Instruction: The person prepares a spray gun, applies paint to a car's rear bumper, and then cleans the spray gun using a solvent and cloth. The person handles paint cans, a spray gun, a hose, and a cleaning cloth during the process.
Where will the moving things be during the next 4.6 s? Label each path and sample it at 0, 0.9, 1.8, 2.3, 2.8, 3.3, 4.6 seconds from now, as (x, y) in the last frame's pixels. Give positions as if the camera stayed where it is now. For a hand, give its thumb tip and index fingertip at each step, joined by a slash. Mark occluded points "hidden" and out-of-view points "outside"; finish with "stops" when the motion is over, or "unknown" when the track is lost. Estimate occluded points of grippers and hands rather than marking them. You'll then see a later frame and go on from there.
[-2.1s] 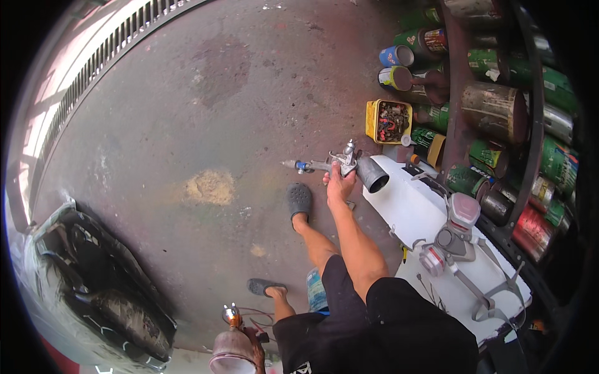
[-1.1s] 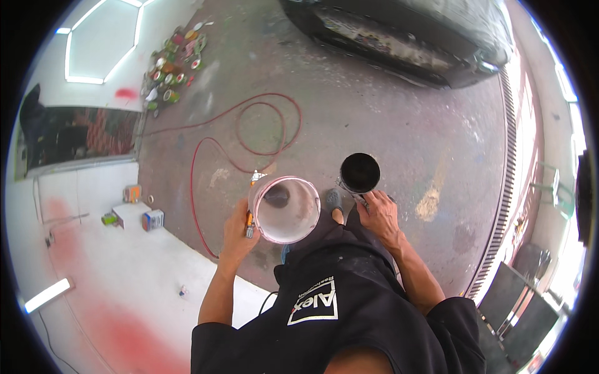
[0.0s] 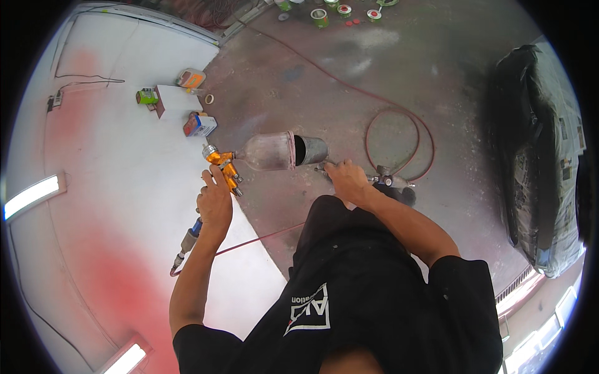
silver spray gun with metal cup: (326, 165) (241, 86) (221, 46) (233, 38) (253, 37) (256, 32) (241, 47)
orange spray gun with translucent cup: (229, 161) (163, 74) (163, 41) (192, 37) (221, 46) stops
red air hose: (384, 168) (314, 52) (271, 21) (276, 21) (276, 46) (282, 52) (370, 127)
left hand: (217, 188)/(209, 165) (166, 113)/(160, 97) (167, 69)/(163, 60) (197, 62)/(195, 55) (229, 58)/(231, 61) (227, 57)/(229, 58) (240, 50)/(239, 49)
right hand: (336, 177)/(331, 169) (245, 93)/(243, 91) (219, 52)/(221, 48) (232, 43)/(234, 39) (248, 42)/(253, 40) (251, 35)/(258, 35) (257, 45)/(261, 47)

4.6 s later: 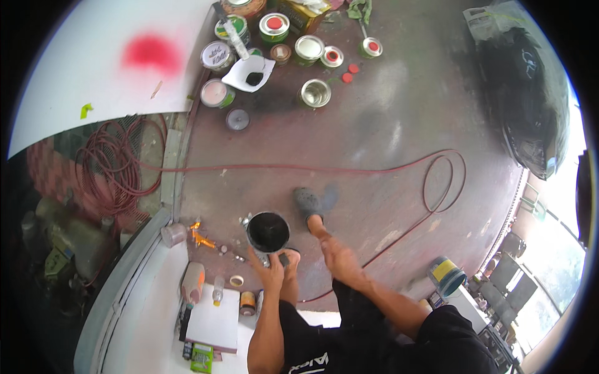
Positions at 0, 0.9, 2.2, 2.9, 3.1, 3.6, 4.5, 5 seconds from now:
silver spray gun with metal cup: (260, 241) (221, 225) (225, 201) (225, 201) (225, 201) (225, 201) (225, 201) (209, 219)
orange spray gun with translucent cup: (195, 236) (195, 236) (190, 246) (169, 270) (170, 262) (189, 234) (194, 235) (194, 235)
red air hose: (426, 187) (426, 187) (297, 258) (302, 275) (315, 271) (293, 289) (286, 278) (343, 263)
left hand: (270, 250)/(255, 242) (229, 225)/(226, 225) (203, 249)/(199, 242) (181, 270)/(175, 263) (183, 261)/(176, 255) (200, 237)/(196, 232) (247, 210)/(234, 212) (221, 214)/(214, 211)
right hand: (323, 249)/(324, 240) (337, 255)/(336, 253) (252, 282)/(255, 269) (245, 311)/(246, 303) (251, 305)/(251, 298) (314, 264)/(311, 256) (303, 251)/(300, 247) (292, 261)/(295, 252)

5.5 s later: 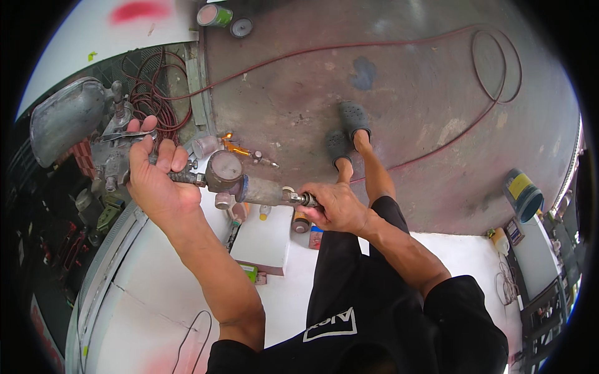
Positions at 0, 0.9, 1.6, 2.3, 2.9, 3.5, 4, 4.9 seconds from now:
silver spray gun with metal cup: (117, 150) (558, 146) (564, 179) (573, 167) (552, 179) (551, 178) (554, 189) (573, 183)
red air hose: (431, 152) (532, 147) (560, 165) hidden (570, 161) (570, 159) (575, 163) hidden
round paint-stained cup lid: hidden (536, 198) (536, 198) (536, 198) (534, 197) (537, 196) (571, 202) hidden
left hand: (145, 139)/(136, 118) (526, 161)/(513, 127) (563, 186)/(559, 186) (574, 173)/(574, 167) (553, 183)/(554, 176) (552, 180)/(552, 173) (554, 191)/(556, 184) (570, 188)/(575, 179)
right hand: (297, 212)/(298, 193) (459, 241)/(457, 216) (558, 294)/(561, 288) (574, 238)/(573, 231) (529, 195)/(527, 200) (532, 193)/(529, 198) (562, 201)/(563, 198) unknown

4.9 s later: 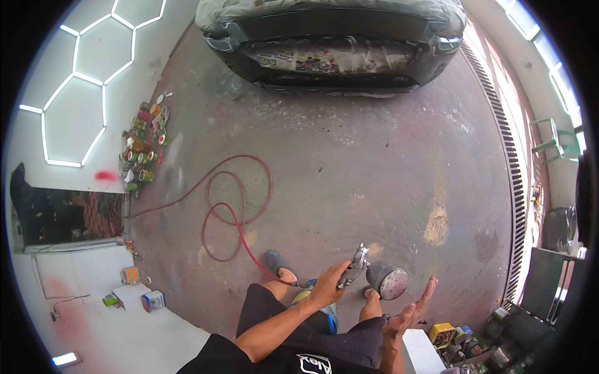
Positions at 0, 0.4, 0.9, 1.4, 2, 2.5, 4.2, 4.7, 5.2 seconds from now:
silver spray gun with metal cup: (360, 268) (281, 216) (239, 146) (194, 141) (189, 146) (199, 141) (217, 95) (229, 95) (234, 89)
red air hose: (234, 213) (180, 198) (181, 161) (165, 146) (182, 167) (199, 171) (205, 117) (221, 118) (215, 111)
round paint-stained cup lid: (394, 284) (303, 212) (247, 121) (188, 121) (184, 143) (201, 141) (220, 89) (242, 95) hidden
left hand: (345, 281)/(349, 261) (275, 231)/(266, 203) (228, 180)/(239, 184) (185, 166)/(193, 170) (183, 158)/(187, 160) (195, 152)/(201, 152) (188, 124)/(188, 120) (184, 123)/(184, 120) (183, 124)/(182, 120)
right hand: (406, 299)/(429, 277) (257, 234)/(274, 220) (235, 146)/(236, 148) (189, 142)/(195, 143) (186, 144)/(191, 144) (195, 140)/(199, 139) (216, 94)/(217, 94) (228, 92)/(224, 93) (233, 86)/(227, 89)

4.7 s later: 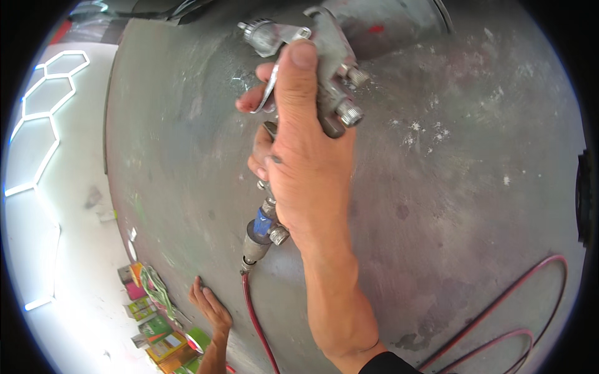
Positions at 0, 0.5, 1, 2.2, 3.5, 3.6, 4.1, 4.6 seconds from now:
silver spray gun with metal cup: (323, 65) (296, 37) (273, 42) (314, 25) (284, 38) (307, 34) (353, 24) (452, 32)
red air hose: (487, 313) (308, 265) (303, 275) (363, 279) (320, 280) (348, 270) (402, 261) (514, 194)
round paint-stained cup lid: (442, 14) hidden hidden hidden (415, 6) (447, 15) hidden hidden
right hand: (309, 30)/(254, 92) (283, 11)/(245, 72) (252, 21)/(226, 75) (301, 1)/(263, 59) (253, 22)/(236, 62) (280, 13)/(256, 49) outside/(295, 37) (454, 6)/(414, 26)

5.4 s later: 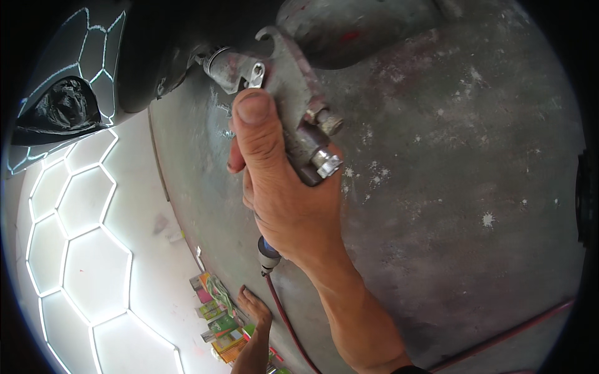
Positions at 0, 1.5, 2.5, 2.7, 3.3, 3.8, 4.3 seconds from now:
left hand: (245, 291)/(243, 287) (279, 208)/(259, 197) (274, 210)/(257, 199) (274, 211)/(257, 199) (277, 205)/(260, 195) (278, 206)/(261, 196) (304, 193)/(284, 182)

